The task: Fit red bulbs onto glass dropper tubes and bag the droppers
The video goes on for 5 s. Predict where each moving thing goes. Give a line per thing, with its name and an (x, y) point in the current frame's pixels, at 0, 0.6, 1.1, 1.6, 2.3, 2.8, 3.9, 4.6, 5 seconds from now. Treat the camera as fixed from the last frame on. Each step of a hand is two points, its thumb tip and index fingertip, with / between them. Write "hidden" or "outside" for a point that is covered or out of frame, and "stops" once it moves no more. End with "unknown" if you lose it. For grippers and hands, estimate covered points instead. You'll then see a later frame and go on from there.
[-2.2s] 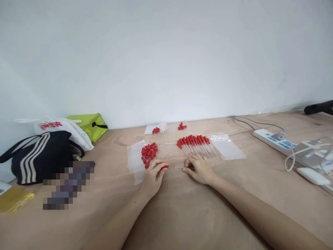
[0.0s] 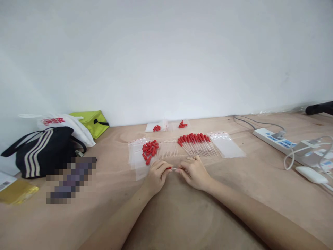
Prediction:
red rubber bulb: (169, 168) (204, 142) hidden hidden hidden hidden hidden hidden hidden
red rubber bulb: hidden hidden hidden (148, 161) (172, 167) (170, 167) (172, 172) (195, 139) hidden
clear glass dropper tube: hidden hidden hidden hidden (186, 159) (182, 166) (181, 172) hidden hidden
left hand: (170, 170)/(173, 169) (170, 171)/(173, 165) (162, 162)/(160, 161) (151, 159)/(148, 159) (171, 167)/(174, 169) (172, 168)/(173, 169) (175, 173)/(175, 175) (169, 171)/(171, 167) (165, 163)/(163, 162)
right hand: (178, 171)/(179, 175) (200, 142)/(200, 147) (196, 143)/(198, 144) (178, 146)/(180, 148) (193, 161)/(186, 158) (188, 169)/(182, 169) (183, 172)/(180, 174) (194, 141)/(194, 140) (183, 144)/(185, 146)

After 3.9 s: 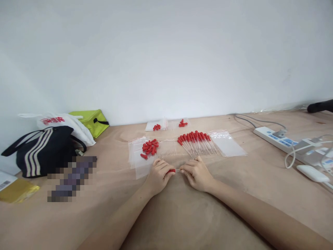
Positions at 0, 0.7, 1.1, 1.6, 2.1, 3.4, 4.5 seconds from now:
red rubber bulb: (172, 170) (195, 138) hidden hidden hidden hidden hidden
red rubber bulb: (144, 156) (144, 156) (144, 156) (144, 157) (146, 152) (171, 171) (176, 150)
clear glass dropper tube: hidden hidden hidden hidden (185, 144) (180, 170) (184, 156)
left hand: (174, 171)/(175, 173) (169, 169)/(171, 166) (164, 162)/(163, 160) (148, 157)/(146, 157) (147, 155)/(148, 147) (173, 171)/(175, 174) (165, 164)/(165, 154)
right hand: (183, 170)/(180, 173) (194, 140)/(194, 138) (183, 143)/(185, 145) (177, 147)/(176, 146) (188, 148)/(185, 146) (185, 168)/(181, 171) (186, 158)/(184, 159)

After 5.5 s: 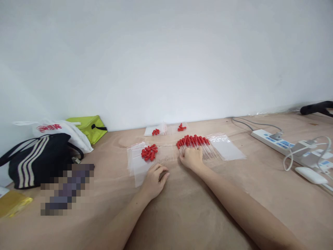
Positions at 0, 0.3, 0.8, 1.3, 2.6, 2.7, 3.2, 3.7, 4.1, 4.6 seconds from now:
red rubber bulb: hidden hidden (143, 155) (171, 172) (173, 178) (173, 180) (173, 176) (181, 143) (179, 144) (178, 144)
clear glass dropper tube: hidden hidden hidden (194, 165) (183, 177) (183, 178) (181, 177) (183, 153) (180, 155) (180, 155)
left hand: (167, 173)/(168, 173) (167, 172)/(168, 172) (144, 156)/(145, 155) (172, 175)/(173, 174) (176, 179)/(178, 182) (177, 180)/(177, 183) (176, 178)/(177, 179) (169, 173)/(170, 173) (169, 174)/(170, 173) (165, 168)/(165, 168)
right hand: (183, 154)/(186, 157) (176, 151)/(179, 153) (173, 151)/(175, 154) (198, 166)/(196, 168) (189, 177)/(185, 180) (188, 177)/(184, 181) (183, 177)/(181, 180) (184, 148)/(185, 146) (182, 148)/(184, 147) (182, 149)/(183, 149)

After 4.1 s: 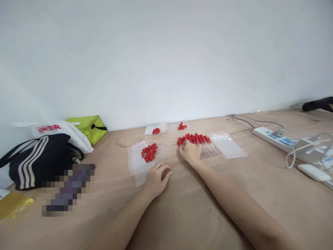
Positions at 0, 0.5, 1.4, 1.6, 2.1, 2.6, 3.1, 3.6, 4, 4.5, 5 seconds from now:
red rubber bulb: hidden hidden (155, 158) (166, 171) (167, 169) (172, 170) (174, 178) (173, 180) (174, 174) (182, 141) hidden
clear glass dropper tube: hidden hidden (170, 146) (182, 154) (187, 164) (183, 170) (184, 176) (183, 179) (182, 175) hidden hidden
left hand: (170, 173)/(171, 172) (166, 167)/(166, 167) (153, 161)/(153, 162) (162, 173)/(163, 174) (169, 170)/(171, 170) (173, 172)/(175, 172) (176, 178)/(179, 181) (177, 181)/(179, 182) (174, 176)/(180, 172) (173, 176)/(176, 174) (170, 171)/(172, 170)
right hand: (182, 147)/(185, 146) (183, 148)/(183, 148) (172, 150)/(174, 154) (183, 155)/(183, 157) (194, 168)/(189, 168) (190, 173)/(185, 174) (190, 173)/(186, 176) (188, 177)/(187, 183) (185, 176)/(185, 178) (185, 144)/(186, 143) (174, 150)/(175, 152)

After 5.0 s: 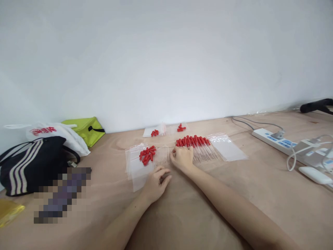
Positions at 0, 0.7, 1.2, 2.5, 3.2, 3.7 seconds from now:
red rubber bulb: hidden (140, 159) (173, 176) (173, 180) (173, 184) (172, 176)
clear glass dropper tube: hidden (173, 146) (198, 163) (183, 179) (182, 183) (182, 178)
left hand: (169, 175)/(171, 174) (142, 158)/(144, 159) (173, 187)/(180, 175) (175, 181)/(178, 182) (177, 185)/(177, 189) (173, 177)/(175, 172)
right hand: (173, 153)/(175, 154) (175, 155)/(174, 148) (201, 167)/(199, 169) (188, 180)/(184, 182) (186, 181)/(187, 188) (185, 179)/(187, 182)

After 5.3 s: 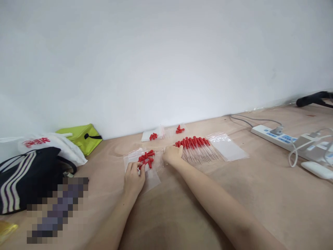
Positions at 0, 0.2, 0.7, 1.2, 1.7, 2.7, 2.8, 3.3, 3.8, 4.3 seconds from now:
red rubber bulb: (140, 167) (147, 163) (171, 179) (172, 180) (172, 184) (173, 184) (173, 182) (177, 147) (175, 146) hidden
clear glass dropper tube: hidden (171, 150) (186, 172) (184, 178) (183, 183) (181, 184) (182, 182) (180, 157) hidden hidden
left hand: (143, 165)/(143, 166) (150, 166)/(151, 167) (172, 180)/(174, 180) (173, 182)/(175, 183) (174, 185)/(177, 187) (176, 186)/(177, 189) (174, 183)/(176, 182) (175, 185)/(177, 184) (173, 182)/(175, 182) (147, 166)/(151, 164)
right hand: (166, 154)/(167, 155) (172, 153)/(173, 154) (191, 175)/(187, 174) (189, 181)/(184, 180) (187, 183)/(182, 183) (182, 184)/(182, 187) (184, 181)/(184, 183) (182, 153)/(181, 150) (174, 152)/(176, 152) (165, 153)/(165, 151)

